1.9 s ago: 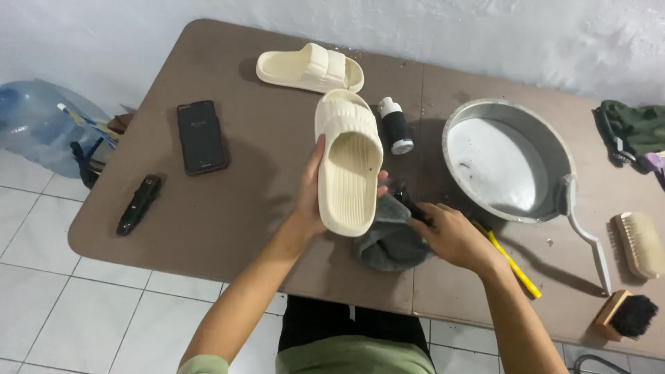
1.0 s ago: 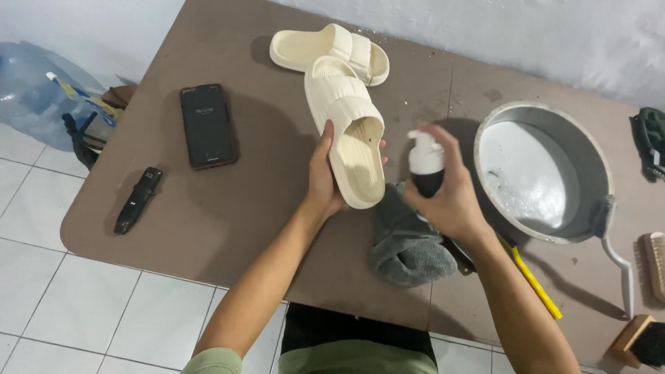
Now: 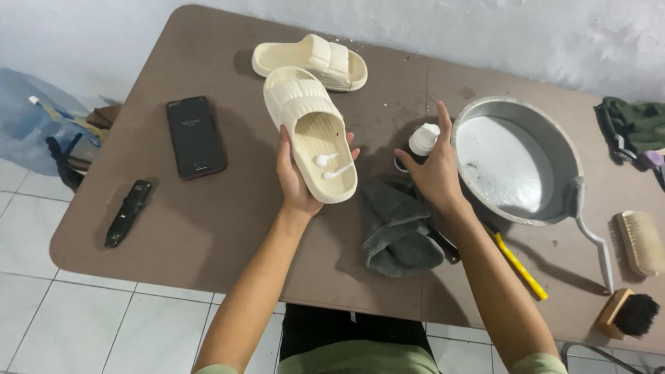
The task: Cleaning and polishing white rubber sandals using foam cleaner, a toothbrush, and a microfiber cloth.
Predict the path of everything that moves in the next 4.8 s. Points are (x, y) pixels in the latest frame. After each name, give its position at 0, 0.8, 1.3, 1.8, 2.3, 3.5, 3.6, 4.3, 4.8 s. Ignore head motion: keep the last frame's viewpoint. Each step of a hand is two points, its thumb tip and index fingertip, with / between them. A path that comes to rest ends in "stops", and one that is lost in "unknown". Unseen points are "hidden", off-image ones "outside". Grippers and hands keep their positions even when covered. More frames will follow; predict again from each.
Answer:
cream rubber slide sandal: (311, 133) (345, 142) (352, 145) (353, 147) (350, 146) (335, 137) (342, 144) (355, 149) (345, 141)
yellow toothbrush: (516, 266) (501, 254) (519, 202) (446, 227) (379, 222) (389, 205) (392, 202) (409, 220) (379, 229)
left hand: (281, 123)/(318, 115) (323, 138)/(353, 136) (331, 143)/(359, 138) (329, 152)/(368, 148) (321, 151)/(375, 159) (308, 150)/(354, 149) (315, 153)/(361, 153) (335, 151)/(374, 151) (321, 154)/(357, 147)
right hand: (399, 151)/(443, 97) (497, 260)/(501, 255) (521, 205)/(514, 197) (452, 240)/(441, 220) (378, 229)/(368, 228) (384, 219)/(376, 218) (391, 205)/(384, 204) (410, 227)/(400, 210) (379, 232)/(371, 224)

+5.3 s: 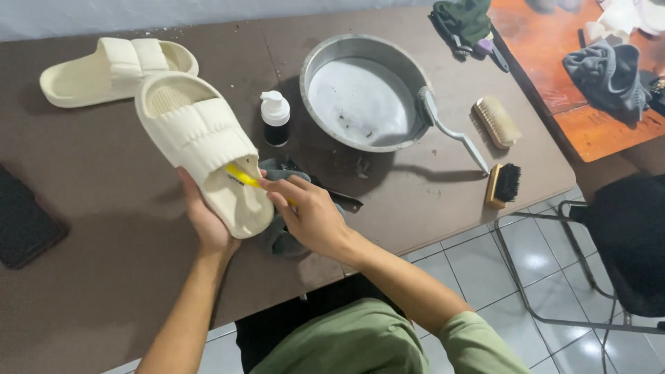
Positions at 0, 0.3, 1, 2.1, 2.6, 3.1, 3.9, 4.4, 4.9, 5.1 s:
cream rubber slide sandal: (205, 152) (194, 158) (165, 154) (164, 141) (166, 147) (173, 150) (157, 148) (175, 144) (165, 145) (147, 149)
yellow toothbrush: (262, 186) (260, 190) (235, 229) (254, 216) (230, 211) (239, 182) (229, 211) (242, 180) (232, 207) (226, 219)
left hand: (189, 172)/(226, 148) (168, 182)/(220, 158) (125, 171)/(197, 142) (128, 165)/(194, 143) (133, 176)/(210, 151) (137, 170)/(212, 152) (127, 181)/(185, 149) (147, 165)/(211, 146) (131, 177)/(199, 147) (118, 179)/(166, 140)
right hand: (274, 195)/(261, 188) (267, 199)/(259, 196) (243, 238)/(233, 236) (262, 219)/(251, 220) (236, 219)/(227, 217) (246, 188)/(239, 190) (235, 221)/(229, 215) (253, 182)/(236, 185) (241, 214)/(234, 212) (236, 229)/(224, 225)

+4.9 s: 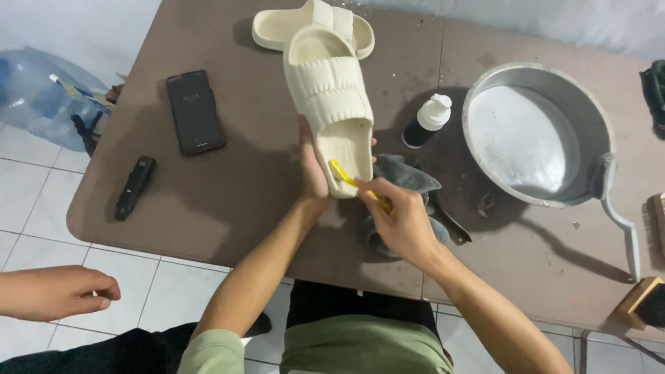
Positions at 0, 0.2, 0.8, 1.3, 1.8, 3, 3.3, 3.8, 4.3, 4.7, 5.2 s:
cream rubber slide sandal: (331, 109) (316, 107) (348, 116) (343, 115) (347, 115) (328, 107) (339, 114) (337, 116) (338, 116) (334, 112) (344, 122)
yellow toothbrush: (361, 187) (351, 195) (402, 154) (364, 172) (402, 151) (371, 203) (361, 188) (388, 179) (357, 191) (378, 195) (359, 183)
left hand: (296, 125)/(354, 121) (286, 123)/(332, 106) (321, 123)/(372, 127) (314, 126)/(367, 129) (319, 121)/(369, 126) (296, 119)/(350, 114) (308, 127)/(366, 130) (308, 123)/(360, 123) (304, 127)/(364, 130) (304, 121)/(359, 121) (320, 125)/(368, 122)
right hand: (366, 196)/(359, 192) (355, 207)/(347, 199) (409, 156)/(395, 149) (363, 177)/(357, 170) (409, 155)/(393, 148) (375, 213)/(366, 206) (362, 196)/(356, 193) (401, 183)/(381, 177) (361, 203)/(352, 198) (392, 201)/(369, 192) (360, 193)/(351, 191)

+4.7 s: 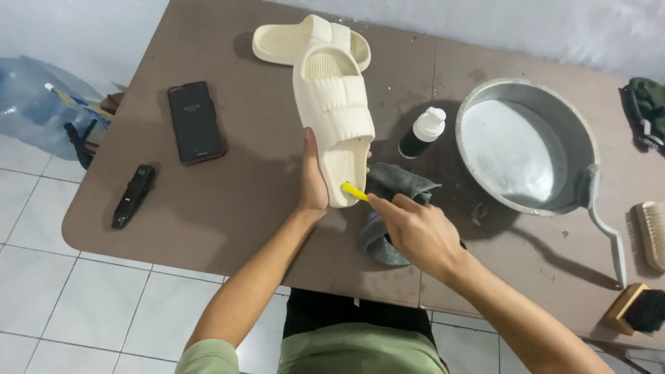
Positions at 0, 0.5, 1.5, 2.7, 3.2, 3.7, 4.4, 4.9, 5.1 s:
cream rubber slide sandal: (335, 122) (344, 131) (334, 121) (321, 119) (333, 120) (326, 118) (323, 118) (342, 129) (328, 116)
yellow toothbrush: (377, 203) (358, 191) (365, 198) (373, 196) (375, 186) (356, 193) (350, 195) (356, 183) (371, 189)
left hand: (305, 130)/(358, 131) (320, 134)/(367, 132) (306, 131)/(359, 134) (295, 126)/(340, 125) (302, 127)/(355, 132) (295, 132)/(351, 132) (288, 131)/(350, 128) (310, 125)/(360, 130) (300, 127)/(349, 127)
right hand: (391, 209)/(368, 200) (360, 201)/(351, 199) (367, 205)/(358, 205) (384, 205)/(365, 193) (387, 193)/(369, 189) (360, 201)/(352, 196) (354, 202)/(345, 197) (361, 188)/(349, 181) (381, 193)/(365, 190)

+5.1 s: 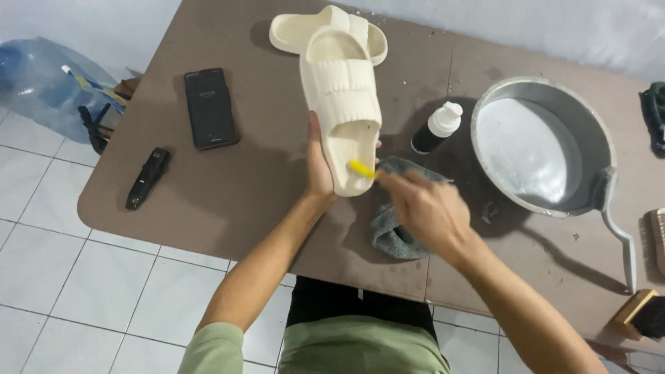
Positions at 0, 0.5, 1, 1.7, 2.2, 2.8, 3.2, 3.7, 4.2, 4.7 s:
cream rubber slide sandal: (342, 108) (341, 109) (341, 114) (317, 104) (319, 103) (343, 115) (363, 124) (345, 113) (317, 100) (322, 104)
yellow toothbrush: (384, 181) (383, 194) (362, 185) (367, 192) (388, 215) (495, 207) stops
grey microfiber cloth: (404, 211) (404, 211) (404, 211) (404, 211) (404, 211) (409, 209) (392, 168) (380, 184) (355, 182) (364, 179)
left hand: (314, 118)/(362, 120) (313, 118)/(362, 122) (309, 124)/(369, 128) (287, 119)/(341, 115) (294, 115)/(345, 110) (314, 116)/(354, 115) (340, 118)/(375, 113) (324, 111)/(369, 109) (287, 103)/(341, 99) (290, 112)/(342, 106)
right hand: (393, 186)/(377, 183) (396, 201)/(374, 191) (364, 195)/(357, 189) (373, 199)/(360, 192) (401, 213)/(390, 211) (412, 234)/(425, 220) (409, 146)/(413, 129) (372, 198)/(365, 180) (334, 197)/(324, 180) (355, 176)/(351, 161)

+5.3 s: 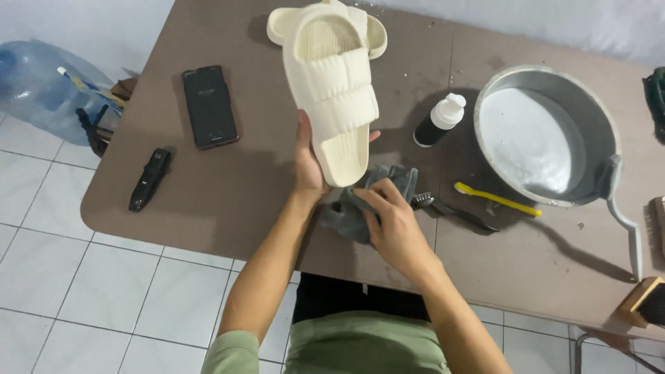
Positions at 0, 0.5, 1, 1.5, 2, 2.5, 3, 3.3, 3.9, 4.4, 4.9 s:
cream rubber slide sandal: (331, 93) (307, 85) (326, 95) (391, 142) (379, 112) (381, 113) (381, 117) (372, 109) (374, 107) (383, 127) (399, 144)
black and white foam pump bottle: (439, 121) (439, 121) (439, 121) (440, 118) (441, 116) (451, 138) (428, 141) (438, 134) (431, 130) (431, 130) hidden
yellow toothbrush: (498, 198) (498, 198) (498, 198) (498, 198) (498, 198) (498, 198) (498, 198) (498, 198) (498, 198) (508, 196) (556, 166)
left hand: (299, 109)/(341, 96) (275, 97)/(328, 80) (299, 96)/(345, 74) (317, 119)/(387, 126) (335, 128)/(363, 124) (340, 136)/(365, 127) (338, 124)/(376, 117) (323, 116)/(369, 112) (336, 124)/(373, 116) (340, 144)/(369, 137) (357, 156)/(387, 153)
right hand: (367, 209)/(354, 196) (349, 212)/(347, 202) (390, 187)/(398, 158) (487, 80)/(473, 78) (420, 116)/(465, 79) (433, 140)/(428, 94) (420, 147)/(402, 115) (425, 140)/(424, 77) (460, 144)/(491, 114) (498, 209)/(501, 202) (557, 174)/(552, 163)

